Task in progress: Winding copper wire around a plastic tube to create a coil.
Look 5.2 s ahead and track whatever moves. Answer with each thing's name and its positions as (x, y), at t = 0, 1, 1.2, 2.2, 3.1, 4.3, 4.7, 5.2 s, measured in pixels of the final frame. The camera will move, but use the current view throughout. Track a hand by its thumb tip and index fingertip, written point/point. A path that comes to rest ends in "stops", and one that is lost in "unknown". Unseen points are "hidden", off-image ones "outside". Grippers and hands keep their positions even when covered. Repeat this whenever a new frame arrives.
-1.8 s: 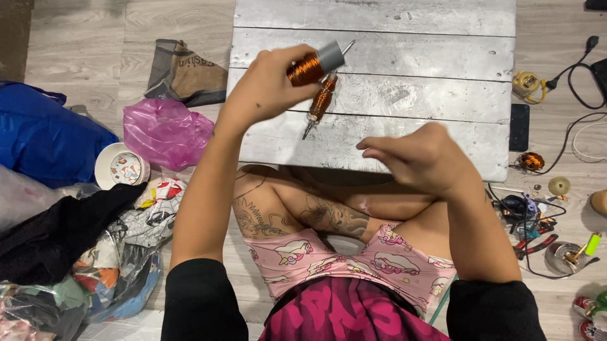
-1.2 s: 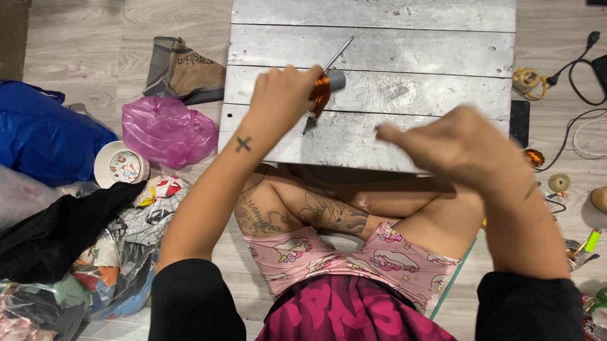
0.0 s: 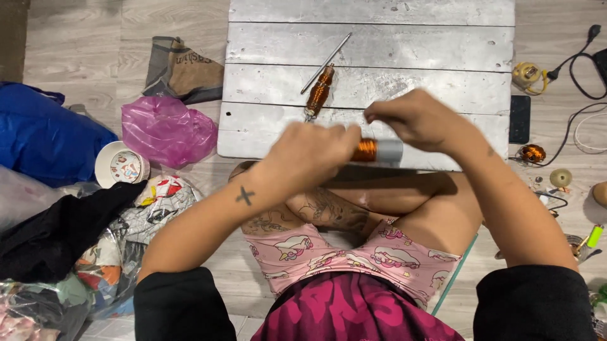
grey plastic tube wound with copper wire: (360, 149) (345, 104) (340, 88) (354, 126) (325, 114) (312, 119) (307, 105) (309, 99)
left hand: (336, 140)/(345, 132) (331, 101)/(333, 91) (327, 86)/(329, 73) (339, 120)/(354, 111) (306, 111)/(315, 105) (326, 139)/(325, 110) (296, 112)/(305, 90) (299, 109)/(302, 89)
right hand: (380, 116)/(372, 121) (373, 79)/(367, 83) (371, 113)/(355, 115) (380, 95)/(372, 104) (369, 128)/(358, 130) (349, 125)/(345, 126) (359, 120)/(349, 128) (341, 147)/(338, 148)

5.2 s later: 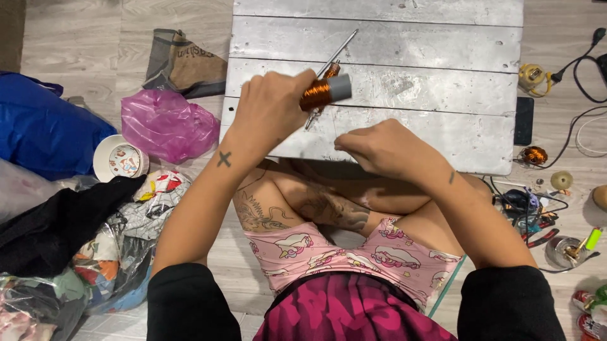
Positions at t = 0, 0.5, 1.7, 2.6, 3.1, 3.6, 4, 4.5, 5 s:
grey plastic tube wound with copper wire: (313, 95) (330, 116) (344, 30) (333, 19) outside outside outside outside (346, 28)
left hand: (303, 105)/(306, 84) (327, 123)/(328, 108) (359, 45)/(345, 24) (350, 15)/(348, 20) (334, 9)/outside outside outside outside (346, 47)/(352, 12)
right hand: (345, 144)/(341, 145) (359, 114)/(352, 105) (375, 7)/(369, 12) (362, 34)/(367, 44) (355, 30)/(357, 37) (361, 22)/(354, 26) (351, 37)/(344, 42) (365, 33)/(360, 42) (391, 6)/(382, 18)

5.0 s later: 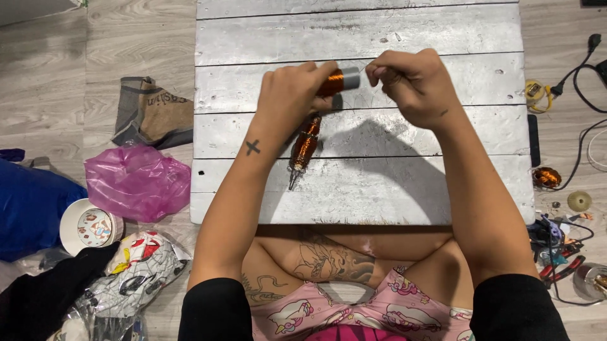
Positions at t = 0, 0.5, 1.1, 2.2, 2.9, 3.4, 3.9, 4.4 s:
grey plastic tube wound with copper wire: (327, 83) (348, 116) (319, 79) (299, 69) (288, 59) (295, 64) (292, 59) (294, 59)
left hand: (329, 102)/(332, 67) (352, 118)/(357, 95) (316, 91)/(322, 65) (324, 81)/(323, 52) (319, 60)/(307, 34) (325, 67)/(315, 41) (321, 65)/(309, 30) (324, 64)/(308, 28)
right hand: (377, 69)/(367, 83) (378, 48)/(377, 66) (349, 100)/(348, 107) (347, 81)/(339, 83) (351, 75)/(340, 62) (351, 74)/(344, 53) (345, 84)/(338, 65) (345, 91)/(338, 52)

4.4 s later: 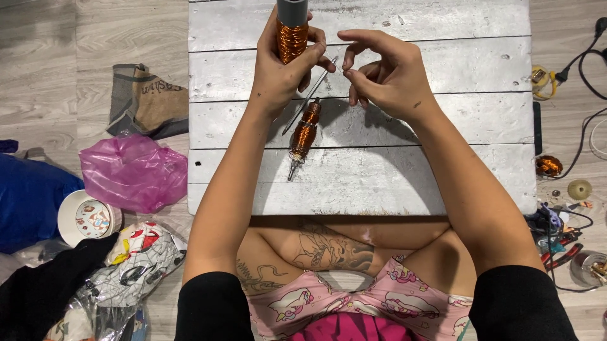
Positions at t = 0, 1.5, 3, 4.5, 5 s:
grey plastic tube wound with copper wire: (292, 43) (283, 62) (306, 61) (311, 59) (311, 58)
left hand: (325, 49)/(308, 8) (324, 69)/(304, 34) (342, 83)/(327, 45) (342, 80)/(332, 51) (343, 79)/(334, 51)
right hand: (348, 78)/(340, 36) (353, 87)/(359, 76) (354, 65)/(354, 58) (359, 64)/(360, 63) (355, 61)/(358, 63)

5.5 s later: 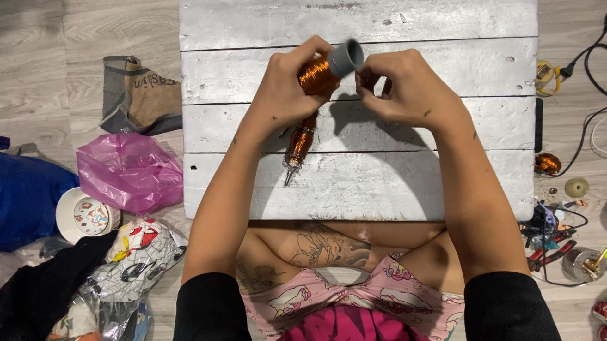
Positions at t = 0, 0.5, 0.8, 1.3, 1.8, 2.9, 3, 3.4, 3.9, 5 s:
grey plastic tube wound with copper wire: (318, 76) (318, 77) (311, 69) (281, 41) (265, 28) (296, 44) (294, 42) (288, 33) (231, 14) (283, 31)
left hand: (334, 92)/(337, 62) (345, 92)/(345, 62) (341, 79)/(333, 50) (304, 40)/(303, 27) (286, 18)/(287, 18) (309, 36)/(316, 31) (306, 36)/(316, 32) (300, 25)/(312, 30) (228, 1)/(252, 17) (296, 23)/(304, 31)
right hand: (365, 94)/(361, 90) (380, 103)/(366, 93) (348, 94)/(343, 73) (351, 68)/(347, 84) (359, 58)/(353, 69) (326, 55)/(320, 55) (320, 54)/(318, 55) (340, 54)/(348, 74) (363, 45)/(371, 74) (320, 42)/(324, 51)

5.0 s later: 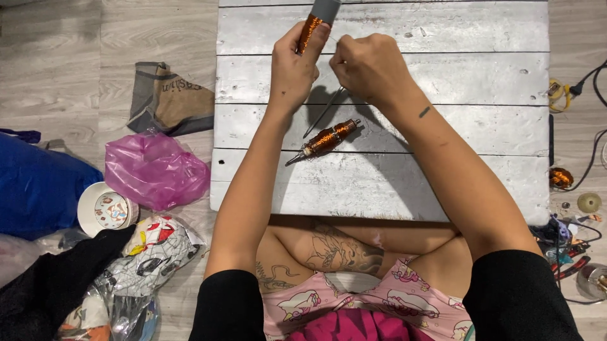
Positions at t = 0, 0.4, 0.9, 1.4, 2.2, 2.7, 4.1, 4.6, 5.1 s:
grey plastic tube wound with copper wire: (311, 36) (306, 33) (341, 73) (338, 67) (330, 126) (329, 130) (347, 138) (337, 111) (334, 125)
left hand: (325, 28)/(329, 38) (324, 25)/(322, 40) (337, 70)/(335, 69) (336, 60)/(341, 52) (313, 125)/(321, 117) (304, 126)/(313, 115) (335, 144)/(331, 132) (320, 117)/(325, 109) (323, 132)/(333, 116)
right hand: (341, 50)/(345, 58) (363, 75)/(363, 81) (381, 70)/(367, 63) (363, 96)/(355, 96) (358, 153)/(355, 157) (366, 129)/(357, 136) (381, 101)/(372, 105) (379, 173)/(369, 170) (364, 156)/(353, 158)

